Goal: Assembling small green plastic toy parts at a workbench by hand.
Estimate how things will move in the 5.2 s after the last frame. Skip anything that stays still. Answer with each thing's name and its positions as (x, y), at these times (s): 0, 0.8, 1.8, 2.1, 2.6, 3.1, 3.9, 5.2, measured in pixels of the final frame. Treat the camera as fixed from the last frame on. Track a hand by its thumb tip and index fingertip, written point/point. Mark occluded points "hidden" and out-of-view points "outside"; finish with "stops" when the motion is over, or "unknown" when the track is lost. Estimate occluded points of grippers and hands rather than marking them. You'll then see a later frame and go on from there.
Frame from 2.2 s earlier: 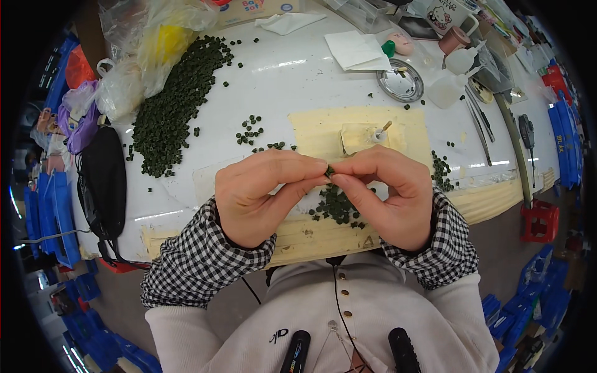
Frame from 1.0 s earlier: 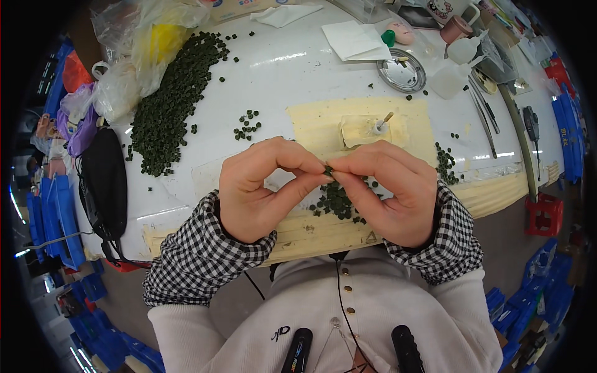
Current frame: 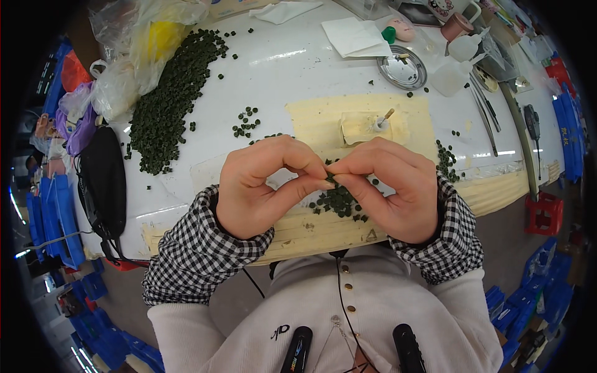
needle applicator with tan handle: (387, 116) (387, 116) (387, 116) (387, 116) (387, 116) (387, 116) (363, 155) (382, 115)
small green plastic wheel assembly: (330, 177) (330, 180) (325, 156) (319, 147) (322, 147) (322, 148) (335, 164) (322, 152)
left hand: (319, 183)/(318, 175) (319, 187)/(318, 176) (302, 164)/(315, 147) (307, 161)/(312, 144) (305, 161)/(314, 143) (304, 159)/(314, 146) (312, 171)/(324, 160) (301, 161)/(313, 149)
right hand: (344, 176)/(341, 167) (343, 177)/(342, 167) (346, 176)/(331, 155) (346, 174)/(328, 148) (347, 175)/(327, 147) (409, 112)/(412, 95) (374, 146)/(370, 133) (371, 165)/(358, 136)

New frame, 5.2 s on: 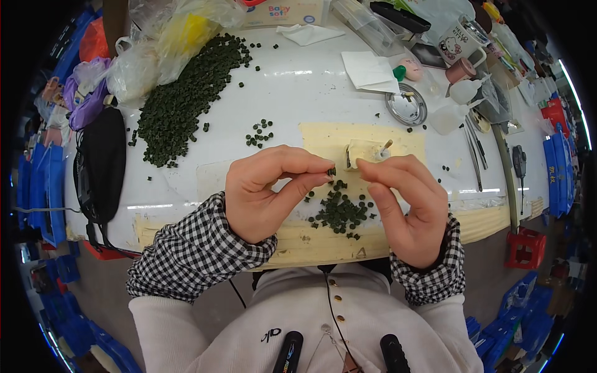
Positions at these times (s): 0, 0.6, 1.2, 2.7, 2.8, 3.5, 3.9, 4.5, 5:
left hand: (311, 177)/(323, 167) (314, 181)/(328, 169) (317, 184)/(330, 166) (273, 121)/(269, 113) (274, 123)/(270, 117) (265, 126)/(262, 121) (293, 139)/(291, 131) (301, 144)/(309, 131) (299, 137)/(310, 120)
right hand: (373, 188)/(366, 161) (346, 205)/(335, 174) (349, 205)/(337, 172) (411, 186)/(410, 158) (423, 183)/(423, 156) (436, 177)/(439, 173) (433, 181)/(436, 177) stops

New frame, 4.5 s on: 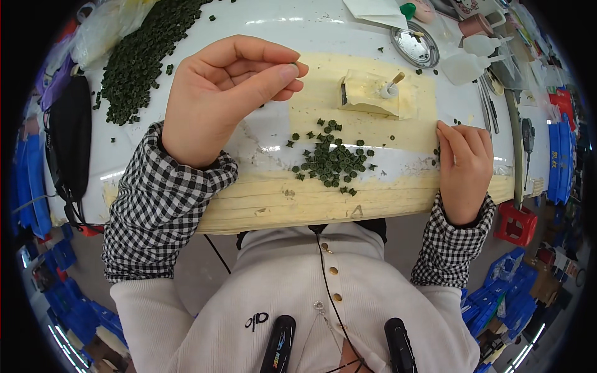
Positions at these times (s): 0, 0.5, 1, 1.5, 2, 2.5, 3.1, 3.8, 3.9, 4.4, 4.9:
small green plastic wheel hub: hidden (295, 55) (300, 65) (320, 106) (331, 117) (330, 121) (329, 124) (327, 120) (328, 117) (330, 114) (331, 110)
small green plastic disc: hidden hidden hidden (355, 119) (336, 116) (332, 120) (331, 124) (329, 120) (330, 118) (335, 113) (333, 110)
left hand: (281, 73)/(293, 59) (278, 63)/(294, 46) (285, 73)/(298, 54) (302, 117)/(310, 96) (309, 135)/(321, 107) (307, 135)/(322, 115) (307, 138)/(319, 120) (306, 132)/(317, 109) (305, 133)/(314, 108) (306, 131)/(317, 107) (300, 129)/(319, 111)
right hand: (444, 134)/(446, 126) (444, 137)/(447, 131) (445, 133)/(450, 129) (362, 128)/(368, 115) (348, 125)/(351, 110) (345, 133)/(345, 120) (343, 135)/(345, 124) (344, 128)/(346, 117) (345, 127)/(347, 116) (348, 127)/(340, 108) (345, 131)/(335, 106)

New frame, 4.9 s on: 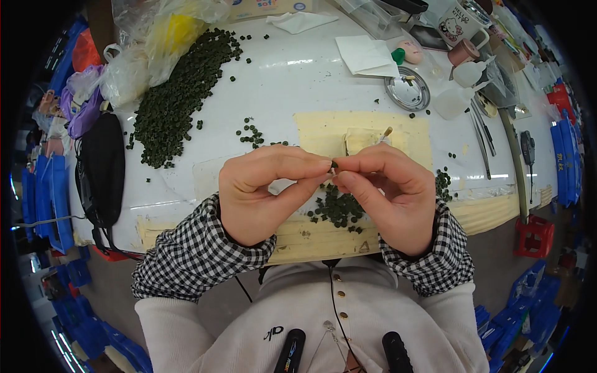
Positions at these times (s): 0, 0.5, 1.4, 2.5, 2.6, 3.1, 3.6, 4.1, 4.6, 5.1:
needle applicator with tan handle: (386, 134) (386, 134) (386, 134) (387, 133) (391, 136) (365, 168) (375, 166) (381, 148) (386, 134) (386, 134)
small green plastic wheel hub: (334, 165) (332, 167) (329, 165) (332, 166) (333, 168) (340, 182) (339, 180) (320, 153) (323, 157) (325, 161)
small green plastic disc: (336, 165) (334, 167) (332, 164) (335, 166) (336, 168) (342, 181) (342, 179) (323, 152) (326, 157) (327, 161)
left hand: (311, 181)/(324, 168) (318, 175)/(323, 154) (312, 173)/(319, 160) (313, 178)/(323, 164) (314, 180)/(324, 167) (323, 189)/(332, 176) (320, 187)/(331, 176) (309, 166)/(314, 151) (306, 170)/(315, 156) (310, 172)/(319, 157)
right hand: (346, 181)/(337, 162) (349, 176)/(340, 157) (347, 184)/(335, 159) (389, 136)/(393, 129) (406, 132)/(410, 126) (374, 160)/(368, 156) (386, 155)/(380, 154) (397, 130)/(403, 114) (348, 185)/(325, 153) (348, 188)/(326, 156)

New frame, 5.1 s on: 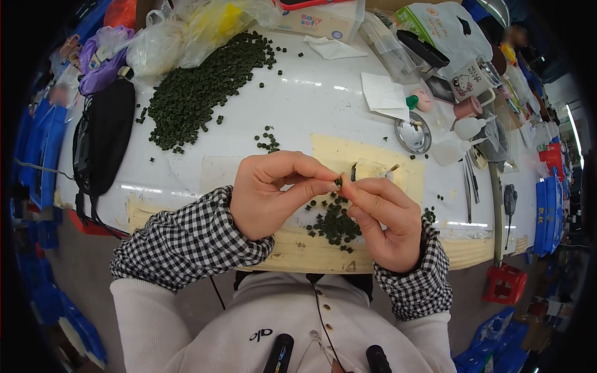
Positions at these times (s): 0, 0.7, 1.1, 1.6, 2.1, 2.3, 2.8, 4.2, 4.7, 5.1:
left hand: (323, 188)/(333, 177) (324, 190)/(335, 177) (323, 191)/(334, 179) (325, 193)/(331, 184) (302, 160)/(307, 154) (303, 164)/(304, 156) (297, 164)/(296, 162) (321, 186)/(328, 171) (326, 197)/(335, 183) (325, 198)/(334, 185)
right hand: (351, 209)/(342, 177) (353, 212)/(342, 178) (352, 213)/(341, 182) (387, 187)/(384, 157) (384, 197)/(384, 167) (421, 202)/(421, 177) (435, 211)/(439, 208) (360, 209)/(362, 194) (350, 203)/(353, 191) (351, 200)/(354, 188)

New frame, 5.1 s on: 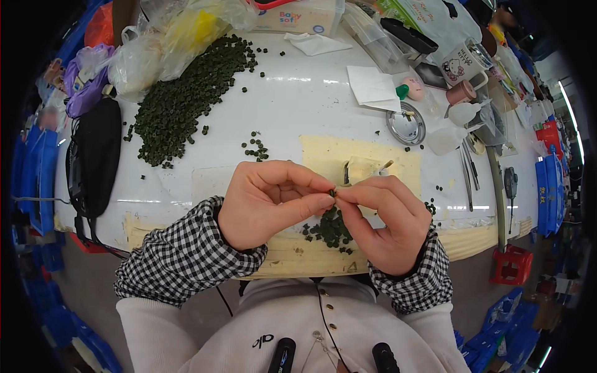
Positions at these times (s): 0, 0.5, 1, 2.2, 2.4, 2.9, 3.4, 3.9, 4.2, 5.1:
small green plastic wheel hub: (331, 193) (332, 196) (332, 198) (337, 194) (336, 190) (330, 182) (326, 185) (325, 179) stops
small green plastic disc: (334, 193) (334, 196) (334, 199) (340, 192) (338, 189) (332, 181) (328, 185) (327, 179) stops
left hand: (319, 202)/(326, 188) (318, 204)/(325, 192) (321, 206)/(325, 194) (320, 201)/(325, 190) (318, 198)/(324, 187) (315, 193)/(323, 177) (308, 194)/(321, 181) (310, 188)/(317, 174) stops
right hand: (346, 202)/(348, 191) (344, 203)/(348, 191) (346, 204)/(349, 193) (345, 204)/(342, 189) (345, 203)/(342, 188) (345, 204)/(335, 180) (339, 209)/(330, 187) (344, 207)/(333, 182) (344, 205)/(334, 181) (399, 174)/(401, 156)

